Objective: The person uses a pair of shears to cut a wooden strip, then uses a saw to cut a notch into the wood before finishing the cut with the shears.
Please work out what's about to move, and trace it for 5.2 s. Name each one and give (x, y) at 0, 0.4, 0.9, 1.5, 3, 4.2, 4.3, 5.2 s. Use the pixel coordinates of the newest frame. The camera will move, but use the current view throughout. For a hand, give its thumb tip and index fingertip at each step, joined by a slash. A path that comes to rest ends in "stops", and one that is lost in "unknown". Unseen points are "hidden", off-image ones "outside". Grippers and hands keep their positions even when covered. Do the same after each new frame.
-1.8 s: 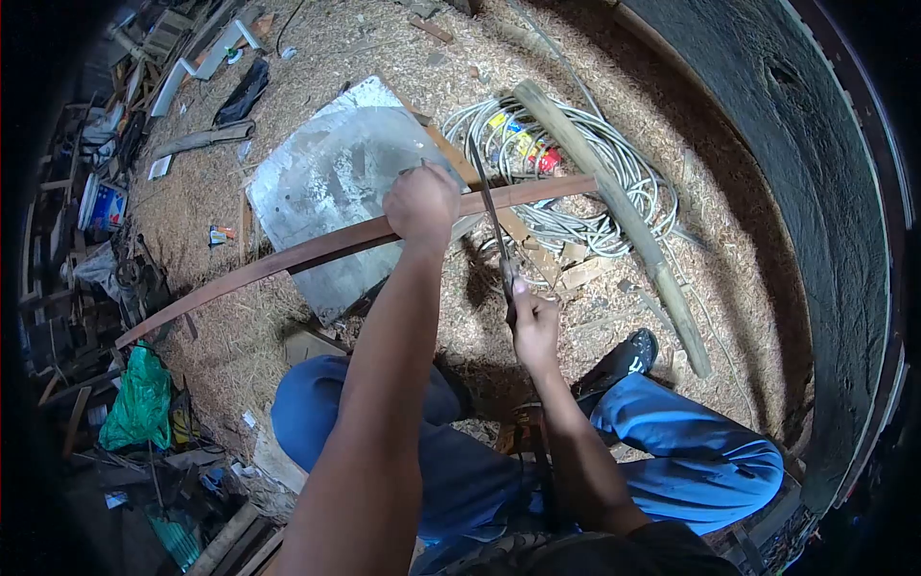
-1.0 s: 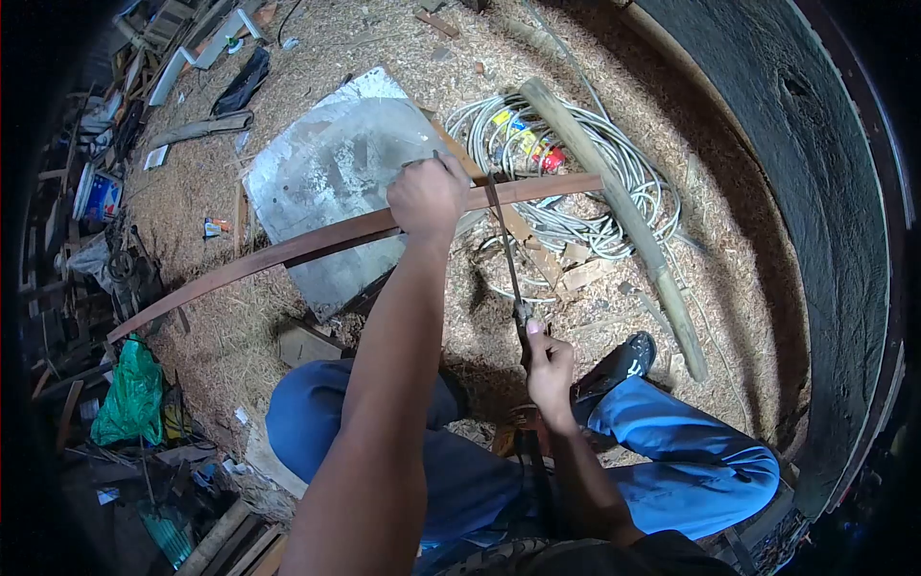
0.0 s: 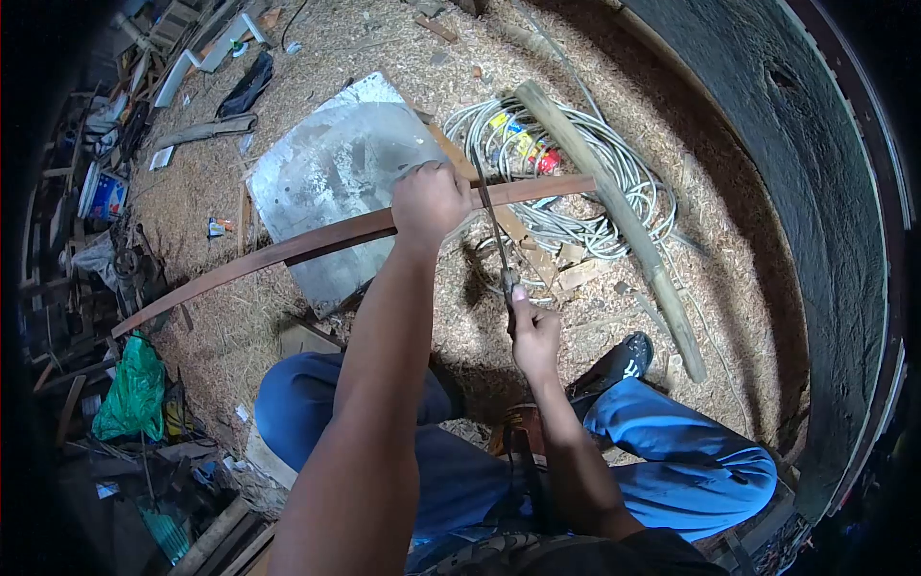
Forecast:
hand saw: (502, 252) (499, 239) (498, 242) (510, 290) (502, 267) (508, 281) (508, 280) (510, 292)
right hand: (517, 288)/(518, 329) (518, 273)/(520, 317) (515, 279)/(514, 321) (525, 323)/(524, 364) (521, 293)/(522, 337) (523, 310)/(521, 350) (524, 315)/(524, 355) (527, 322)/(528, 364)

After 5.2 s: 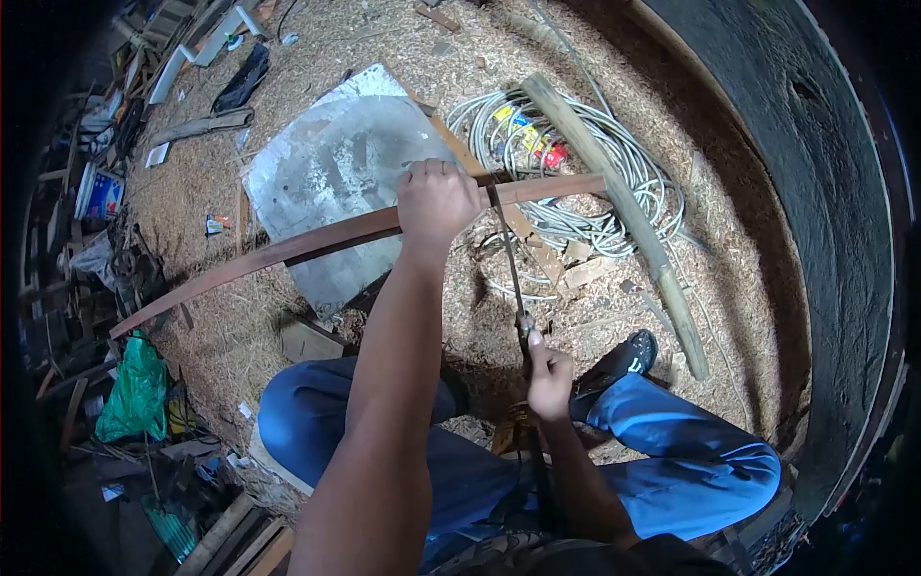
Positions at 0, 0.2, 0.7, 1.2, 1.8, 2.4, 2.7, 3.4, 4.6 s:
hand saw: (518, 295) (507, 238) (507, 239) (507, 239) (515, 278) (516, 280) (515, 271) (512, 258) (508, 238)
right hand: (535, 326)/(535, 367) (527, 275)/(527, 320) (527, 273)/(525, 319) (528, 267)/(527, 314) (534, 315)/(529, 355) (537, 311)/(535, 354) (534, 304)/(533, 350) (531, 285)/(530, 333) (508, 317)/(512, 302)

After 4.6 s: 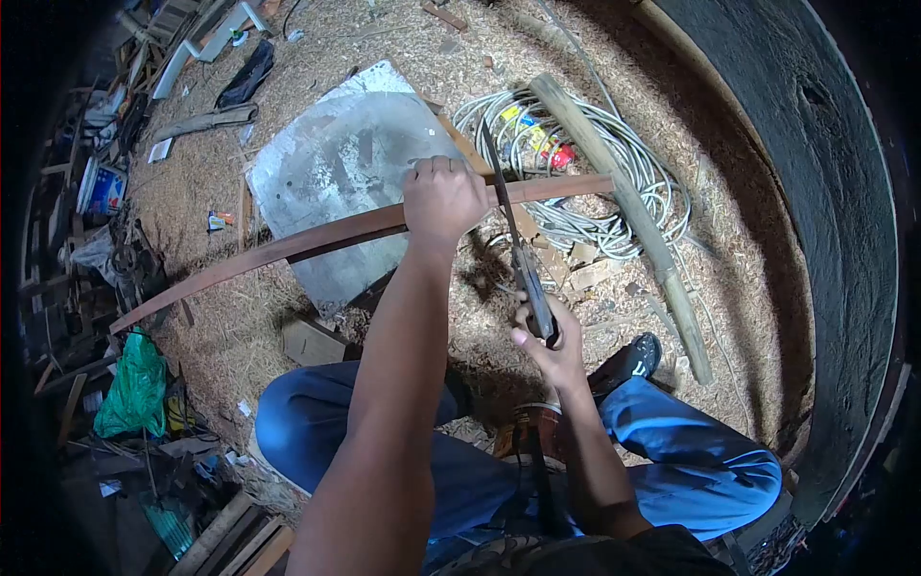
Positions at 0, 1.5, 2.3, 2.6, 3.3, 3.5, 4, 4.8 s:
hand saw: (515, 238) (518, 268) (514, 241) (518, 287) (514, 252) (520, 284) (518, 275) (523, 293)
right hand: (515, 319)/(519, 303) (522, 343)/(527, 350) (524, 313)/(524, 319) (527, 358)/(527, 365) (516, 316)/(521, 325) (523, 353)/(528, 360) (524, 343)/(526, 347) (529, 358)/(531, 366)

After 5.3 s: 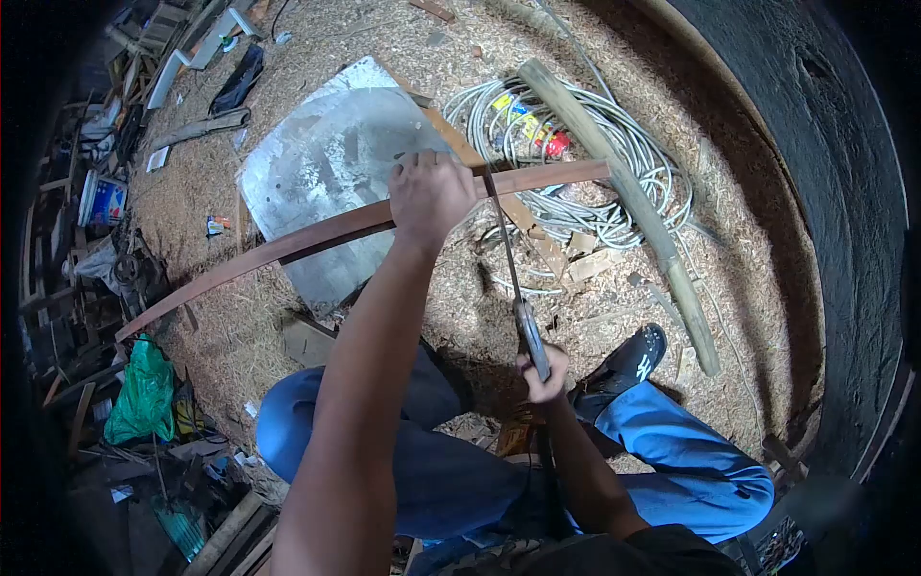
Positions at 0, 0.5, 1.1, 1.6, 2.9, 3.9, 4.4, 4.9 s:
hand saw: (515, 285) (513, 278) (508, 242) (503, 222) (511, 240) (506, 223) stops
right hand: (523, 355)/(526, 363) (526, 350)/(524, 353) (520, 318)/(515, 319) (512, 298)/(513, 304) (520, 308)/(519, 313) (526, 293)/(523, 297) (509, 302)/(505, 305) (511, 293)/(512, 305)

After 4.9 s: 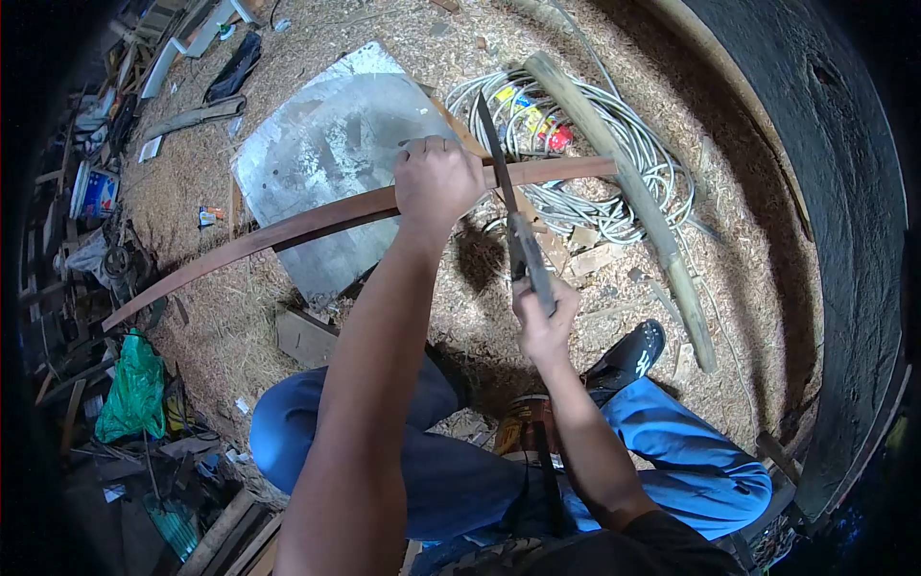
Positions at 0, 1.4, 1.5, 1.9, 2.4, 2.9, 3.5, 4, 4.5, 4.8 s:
hand saw: (512, 212) (533, 213) (536, 214) (533, 193) (536, 198) (536, 210) (520, 244) (568, 212) (532, 258) (534, 245)
right hand: (519, 285)/(519, 297) (541, 291)/(537, 296) (545, 292)/(541, 296) (549, 271)/(542, 277) (552, 274)/(549, 282) (546, 287)/(542, 293) (533, 324)/(533, 331) (571, 298)/(567, 305) (540, 336)/(542, 344) (538, 315)/(540, 327)

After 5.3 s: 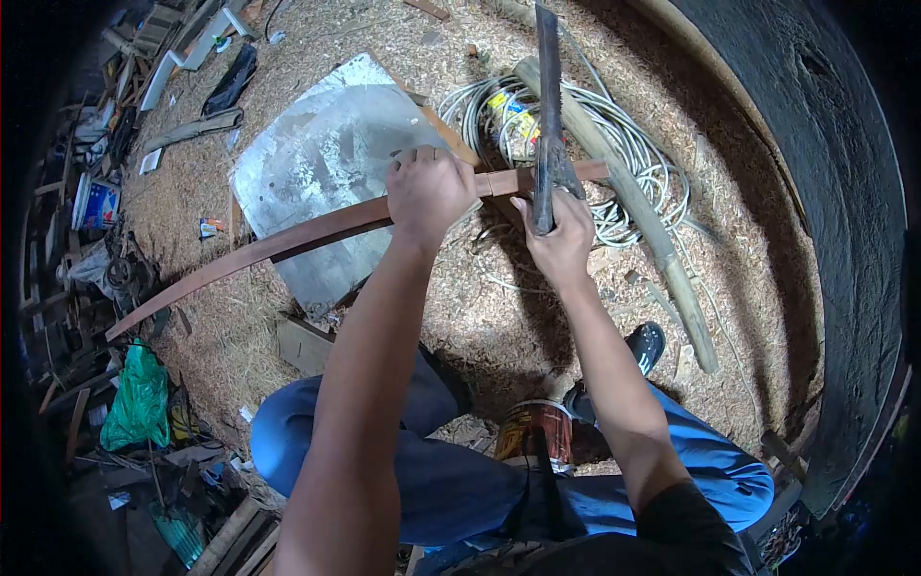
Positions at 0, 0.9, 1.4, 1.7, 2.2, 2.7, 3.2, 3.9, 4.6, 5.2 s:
hand saw: (550, 130) (563, 124) (564, 134) (545, 146) (544, 141) (540, 145) (523, 275) (523, 274) (513, 278) (515, 248)
short reddish wood offcut: (530, 179) (531, 172) (539, 170) (530, 170) (523, 165) (527, 161) (549, 164) stops
right hand: (522, 198)/(538, 187) (524, 177)/(537, 177) (536, 188)/(547, 196) (530, 205)/(537, 207) (520, 205)/(525, 198) (523, 208)/(530, 203) (550, 356)/(530, 341) (562, 347)/(534, 344) (549, 345)/(528, 350) (558, 311)/(532, 322)

